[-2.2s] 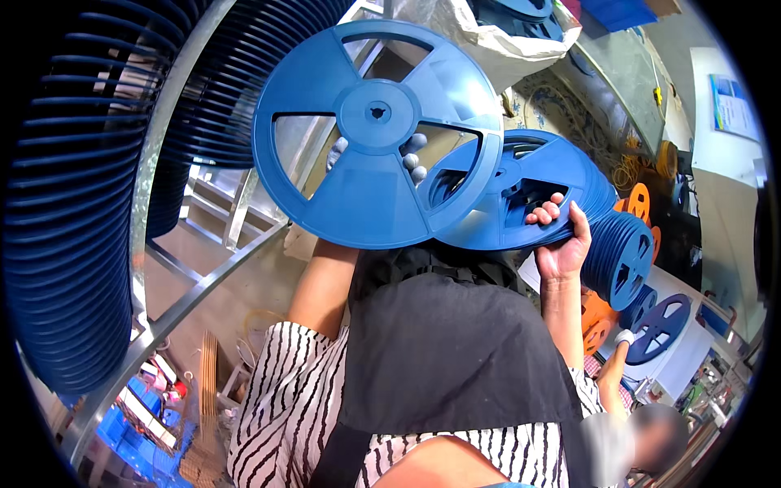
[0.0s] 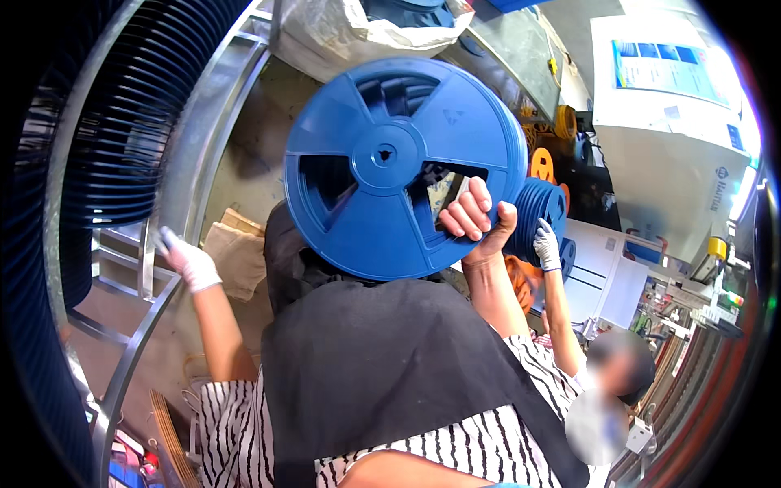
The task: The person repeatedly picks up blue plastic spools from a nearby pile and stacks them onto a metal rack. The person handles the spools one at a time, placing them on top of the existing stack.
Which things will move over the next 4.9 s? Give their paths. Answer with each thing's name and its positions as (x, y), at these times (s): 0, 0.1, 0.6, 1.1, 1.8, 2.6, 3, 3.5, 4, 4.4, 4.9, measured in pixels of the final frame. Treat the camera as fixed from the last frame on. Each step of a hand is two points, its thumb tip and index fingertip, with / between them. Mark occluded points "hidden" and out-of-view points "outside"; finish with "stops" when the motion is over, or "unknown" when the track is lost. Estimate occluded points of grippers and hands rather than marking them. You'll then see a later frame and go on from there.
blue plastic spool: (387, 159) (382, 157) (378, 149) (282, 144) (259, 149) (205, 304) (142, 277) (118, 235) hidden hidden hidden
blue plastic spool: hidden hidden hidden hidden hidden hidden hidden hidden (395, 164) (372, 154) (400, 112)
blue plastic spool stack: (409, 165) (401, 163) (419, 151) (437, 172) (422, 176) (399, 177) (396, 178) (396, 182) (413, 174) (403, 158) (428, 131)
left hand: (158, 227)/(153, 224) (198, 210)/(183, 197) (395, 187)/(336, 124) (250, 176)/(313, 146) (228, 175)/(286, 141) (205, 331)/(213, 304) (150, 291)/(151, 274) (106, 216)/(108, 210) (96, 191)/(103, 182) (247, 201)/(223, 180) (415, 160)/(419, 150)
right hand: (508, 202)/(490, 206) (509, 203)/(492, 209) (490, 214)/(469, 214) (482, 174)/(469, 174) (484, 178)/(473, 178) (470, 161)/(458, 162) (474, 161)/(460, 159) (480, 174)/(467, 171) (487, 200)/(475, 202) (500, 204)/(482, 213) (485, 190)/(467, 200)

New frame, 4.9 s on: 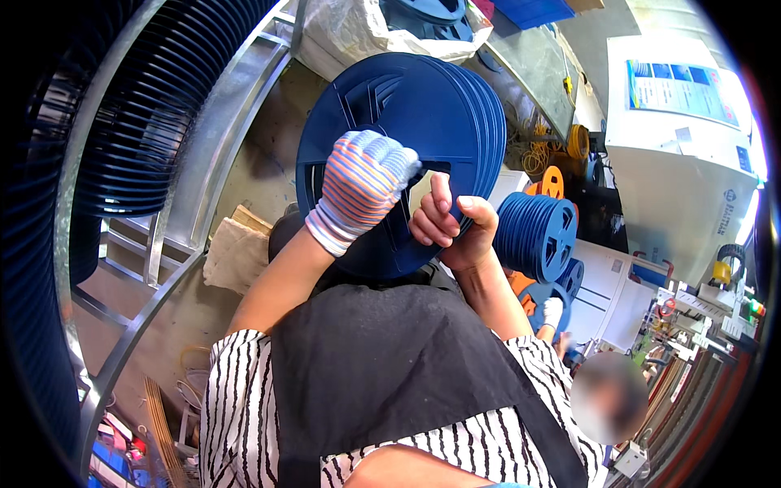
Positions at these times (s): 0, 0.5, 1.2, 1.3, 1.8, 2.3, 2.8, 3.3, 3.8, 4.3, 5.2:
blue plastic spool: (390, 122) (410, 109) (390, 161) (387, 160) (397, 165) (387, 170) (405, 168) (399, 166) (284, 136) (255, 139) (216, 208)
blue plastic spool stack: (415, 140) (444, 145) (424, 166) (418, 166) (412, 171) (409, 173) (419, 176) (415, 177) (420, 166) (410, 184) (390, 184)
left hand: (406, 168)/(409, 159) (437, 166)/(430, 143) (321, 144)/(309, 144) (306, 160)/(294, 149) (299, 172)/(279, 141) (358, 90)/(358, 82) (266, 139)/(232, 129) (344, 175)/(319, 147) (275, 160)/(317, 152) (229, 162)/(282, 142) (198, 238)/(241, 209)
right hand: (469, 198)/(453, 208) (471, 197)/(456, 208) (482, 206)/(466, 214) (485, 209)/(469, 217) (510, 215)/(494, 221) (509, 231)/(491, 234) (514, 222)/(499, 227) (503, 207)/(488, 213) (464, 188)/(433, 182) (476, 180)/(451, 182) (457, 169)/(441, 179)

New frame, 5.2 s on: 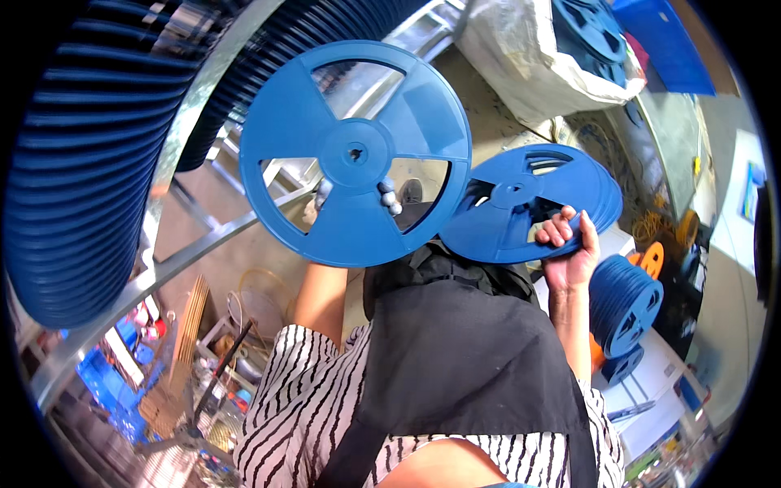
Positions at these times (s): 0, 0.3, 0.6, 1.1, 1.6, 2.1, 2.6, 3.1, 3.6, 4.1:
blue plastic spool: (356, 154) (325, 197) (305, 222) (269, 157) (268, 115) hidden hidden hidden hidden hidden
blue plastic spool: hidden hidden hidden hidden hidden (517, 176) (505, 167) (513, 165) (455, 128) (429, 125)
blue plastic spool stack: (525, 199) (521, 199) (520, 199) (524, 199) (528, 199) (526, 184) (510, 175) (520, 176) (550, 181) (568, 190)
left hand: (329, 174)/(379, 164) (307, 220)/(352, 204) (306, 233)/(323, 222) (274, 149)/(278, 145) (279, 106)/(268, 92) (262, 150)/(270, 146) (359, 140)/(351, 118) (452, 156)/(448, 124) (447, 154)/(475, 140) (398, 142)/(456, 131)
right hand: (587, 212)/(571, 214) (589, 207)/(572, 209) (588, 204)/(572, 206) (594, 213)/(579, 214) (593, 221)/(578, 220) (602, 229)/(580, 234) (619, 237)/(591, 247) (623, 238)/(592, 243) (617, 194)/(586, 187) (628, 210)/(601, 191)

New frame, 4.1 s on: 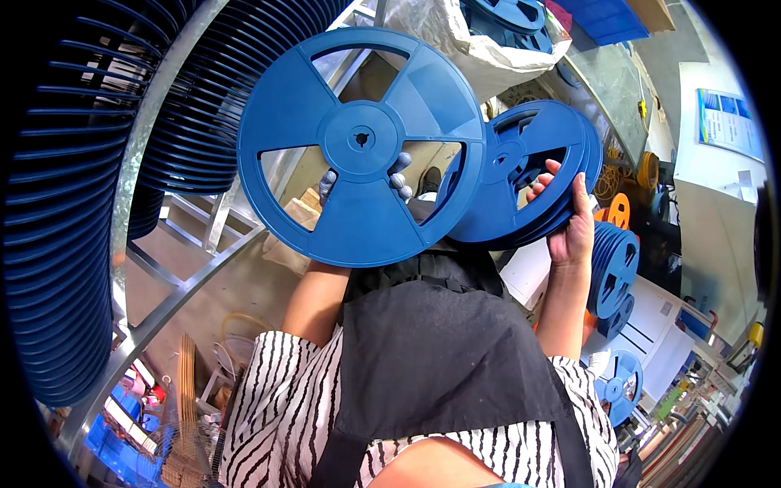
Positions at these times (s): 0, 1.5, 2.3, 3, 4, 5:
blue plastic spool: (361, 143) (227, 256) (194, 177) hidden hidden hidden
blue plastic spool: hidden hidden hidden (464, 149) (433, 154) (418, 155)
blue plastic spool stack: (519, 171) (479, 160) (491, 175) (479, 155) (570, 148) (534, 154)
left hand: (333, 168)/(390, 141) (233, 269)/(231, 256) (210, 150)/(196, 139) (254, 222)/(260, 213) (427, 193)/(377, 133) (420, 198)/(359, 146)
right hand: (585, 174)/(553, 163) (549, 144)/(519, 137) (562, 176)/(534, 164) (591, 206)/(546, 174) (575, 208)/(518, 178) (494, 160)/(498, 158)

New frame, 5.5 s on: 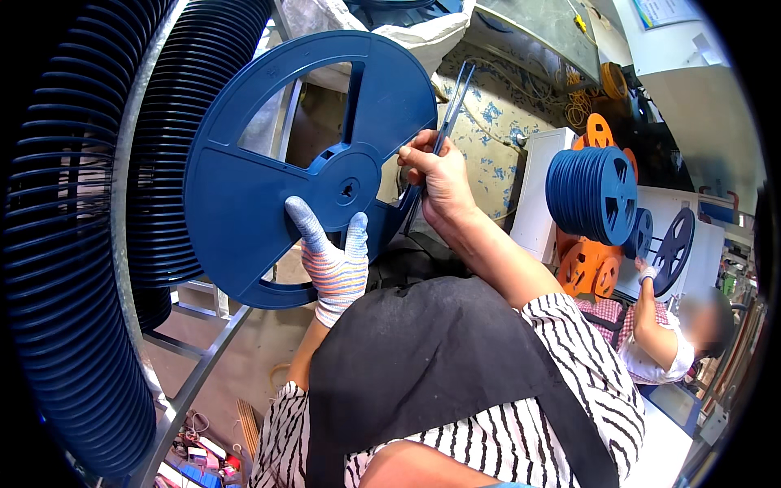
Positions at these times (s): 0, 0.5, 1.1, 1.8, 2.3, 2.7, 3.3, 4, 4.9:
blue plastic spool: (337, 181) (328, 186) (320, 165) (284, 175) (260, 203) (259, 208) (270, 316) (200, 291) hidden
blue plastic spool stack: (444, 132) (442, 135) (452, 110) (367, 147) (447, 125) (412, 169) (381, 179) (346, 198) (321, 157)
left hand: (359, 219)/(284, 198) (355, 218)/(270, 200) (330, 195)/(283, 163) (283, 200)/(314, 172) (246, 233)/(279, 183) (245, 236)/(280, 187) (280, 327)/(288, 318) (193, 285)/(196, 281) (199, 295)/(207, 289)
right hand: (403, 148)/(417, 141) (407, 156)/(418, 145) (436, 148)/(421, 135) (419, 171)/(392, 162) (455, 130)/(444, 146) (453, 142)/(442, 165) (414, 151)/(408, 171) (370, 168)/(374, 183) (448, 114)/(409, 141)

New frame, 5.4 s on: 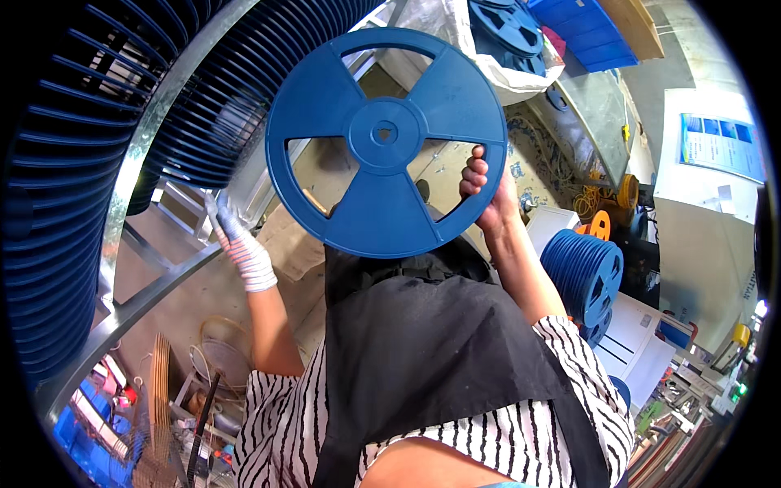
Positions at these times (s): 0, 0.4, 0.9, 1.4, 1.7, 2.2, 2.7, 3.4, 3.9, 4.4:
blue plastic spool stack: (386, 137) (396, 134) (363, 149) (391, 163) (384, 167) (375, 158) (354, 151) (344, 155) (266, 249) (200, 222)
left hand: (224, 208)/(213, 192) (343, 172)/(310, 137) (344, 182)/(396, 162) (371, 196)/(408, 176) (363, 200)/(406, 182) (352, 195)/(411, 185) (328, 179)/(386, 159) (322, 179)/(369, 162) (276, 267)/(280, 255) (207, 219)/(216, 213)
right hand: (492, 147)/(477, 150) (523, 150)/(489, 155) (507, 165)/(489, 149) (460, 120)/(443, 99) (474, 119)/(451, 107) (492, 120)/(470, 112) (513, 147)/(485, 160) (453, 178)/(449, 171) (434, 185)/(429, 184) (413, 195)/(413, 193)

